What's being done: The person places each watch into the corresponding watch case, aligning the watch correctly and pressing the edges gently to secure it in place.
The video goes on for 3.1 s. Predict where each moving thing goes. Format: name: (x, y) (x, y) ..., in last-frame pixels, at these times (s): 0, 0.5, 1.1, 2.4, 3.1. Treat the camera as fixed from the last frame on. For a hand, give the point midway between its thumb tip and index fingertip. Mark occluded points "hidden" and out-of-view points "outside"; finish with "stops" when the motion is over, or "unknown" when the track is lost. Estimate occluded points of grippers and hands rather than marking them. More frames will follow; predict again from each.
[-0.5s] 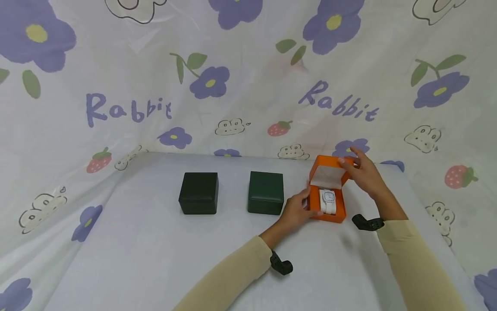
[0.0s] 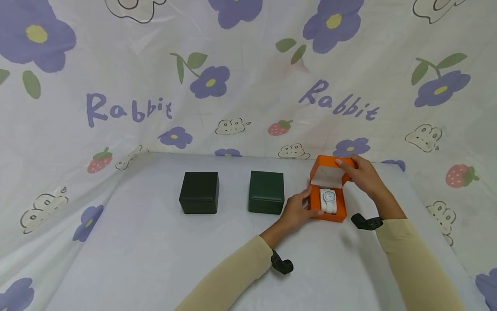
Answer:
right hand: (334, 160) (336, 167) (335, 174) (332, 192) (331, 200)

